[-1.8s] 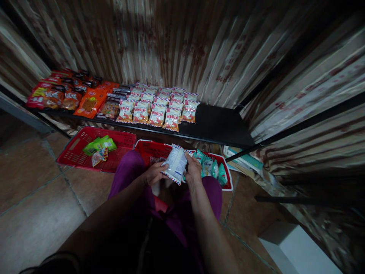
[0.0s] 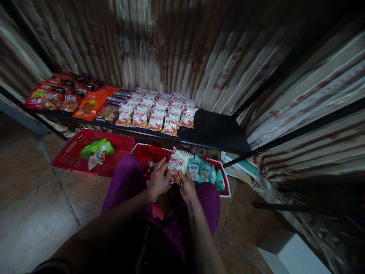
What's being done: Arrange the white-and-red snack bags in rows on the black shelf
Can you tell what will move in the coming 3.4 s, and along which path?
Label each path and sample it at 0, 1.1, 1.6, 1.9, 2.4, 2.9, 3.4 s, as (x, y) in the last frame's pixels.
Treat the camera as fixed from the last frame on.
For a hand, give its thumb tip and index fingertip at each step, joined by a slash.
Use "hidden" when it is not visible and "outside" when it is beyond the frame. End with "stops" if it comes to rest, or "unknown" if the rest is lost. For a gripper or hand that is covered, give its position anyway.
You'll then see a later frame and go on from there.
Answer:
white-and-red snack bag: (179, 164) (191, 140) (192, 127) (190, 126) (188, 128) stops
left hand: (170, 172)/(172, 164) (186, 146)/(185, 140) (190, 137)/(187, 126) stops
right hand: (179, 170)/(179, 165) (196, 143)/(200, 138) (197, 129)/(200, 125) (196, 128)/(197, 124) (194, 128)/(196, 126) stops

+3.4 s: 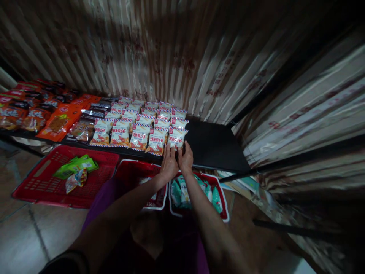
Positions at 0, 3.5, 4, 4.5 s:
left hand: (175, 160)/(174, 148) (153, 202)/(153, 196) (145, 189)/(147, 187) (145, 189)/(146, 191)
right hand: (180, 149)/(184, 142) (151, 193)/(150, 193) (154, 198)/(155, 196) (156, 199)/(156, 197)

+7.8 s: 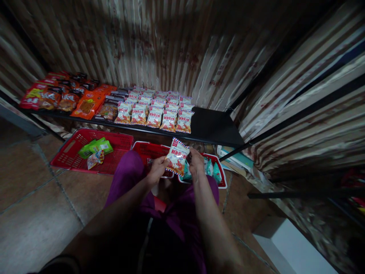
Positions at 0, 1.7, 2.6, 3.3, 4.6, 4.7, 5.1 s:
white-and-red snack bag: (177, 157) (172, 152) (172, 159) (169, 153) (173, 154) (173, 154) (168, 159)
left hand: (171, 160)/(172, 161) (172, 162)/(171, 155) (168, 146)/(168, 148) (163, 140)/(163, 144) (168, 145)/(168, 148) (167, 146)/(167, 147) (173, 141)/(174, 142)
right hand: (190, 147)/(190, 149) (178, 156)/(177, 152) (176, 161)/(176, 157) (170, 168)/(174, 156) (171, 168)/(176, 158) (171, 168)/(175, 158) (169, 171)/(172, 159)

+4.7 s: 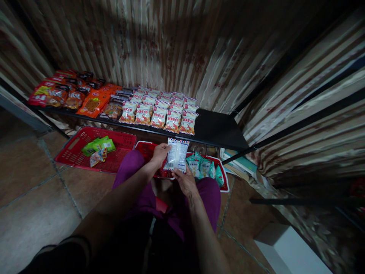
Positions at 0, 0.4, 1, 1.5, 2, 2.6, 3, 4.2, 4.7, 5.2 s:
white-and-red snack bag: (177, 155) (171, 160) (180, 154) (176, 156) (173, 157) (171, 158) (173, 159) (180, 166) (192, 133) (194, 125)
left hand: (171, 147)/(171, 148) (177, 142)/(178, 144) (179, 150)/(177, 145) (175, 147)/(174, 147) (168, 146)/(167, 147) (168, 147)/(166, 146) (172, 148)/(170, 148) unknown
right hand: (175, 169)/(179, 159) (172, 172)/(176, 160) (180, 169)/(183, 158) (181, 173)/(179, 159) (184, 168)/(187, 160) (179, 169)/(178, 166) (182, 168)/(182, 162) (184, 165)/(186, 161) (195, 135)/(199, 131) (196, 126)/(200, 123)

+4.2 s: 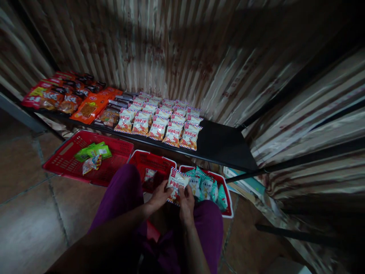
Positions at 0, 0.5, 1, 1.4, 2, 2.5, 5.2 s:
white-and-red snack bag: (177, 186) (193, 149) (196, 139) (195, 140) (195, 137) stops
right hand: (182, 186)/(184, 180) (196, 153)/(202, 147) (198, 142)/(203, 138) (198, 142)/(202, 139) (199, 138)/(202, 136) (198, 138)/(203, 136) (208, 115)/(200, 116)

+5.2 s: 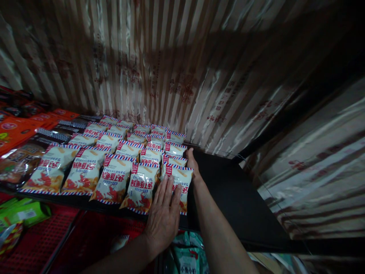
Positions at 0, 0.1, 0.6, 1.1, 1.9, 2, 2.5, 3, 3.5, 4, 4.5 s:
white-and-red snack bag: (177, 186) (177, 186) (175, 186) (174, 186) (175, 181) (176, 180) (175, 180) (172, 181) (169, 184) (166, 191) (166, 191)
white-and-red snack bag: (140, 189) (140, 189) (140, 189) (140, 189) (140, 189) (140, 189) (140, 189) (140, 189) (140, 189) (140, 184) (143, 179)
left hand: (174, 205)/(181, 187) (174, 205)/(181, 187) (172, 212)/(179, 195) (170, 208)/(176, 192) (174, 202)/(168, 181) (174, 200)/(168, 179) (168, 201)/(169, 183) (164, 212)/(167, 194) (148, 223)/(158, 202) (135, 218)/(138, 196) (136, 212)/(141, 191)
right hand: (193, 149)/(183, 148) (195, 151)/(184, 148) (187, 194)/(193, 179) (178, 192)/(184, 181) (179, 188)/(185, 181) (180, 187)/(185, 180) (175, 189)/(188, 178) (172, 191)/(189, 180) (166, 200)/(183, 183) (138, 205)/(145, 185) (140, 200)/(144, 181)

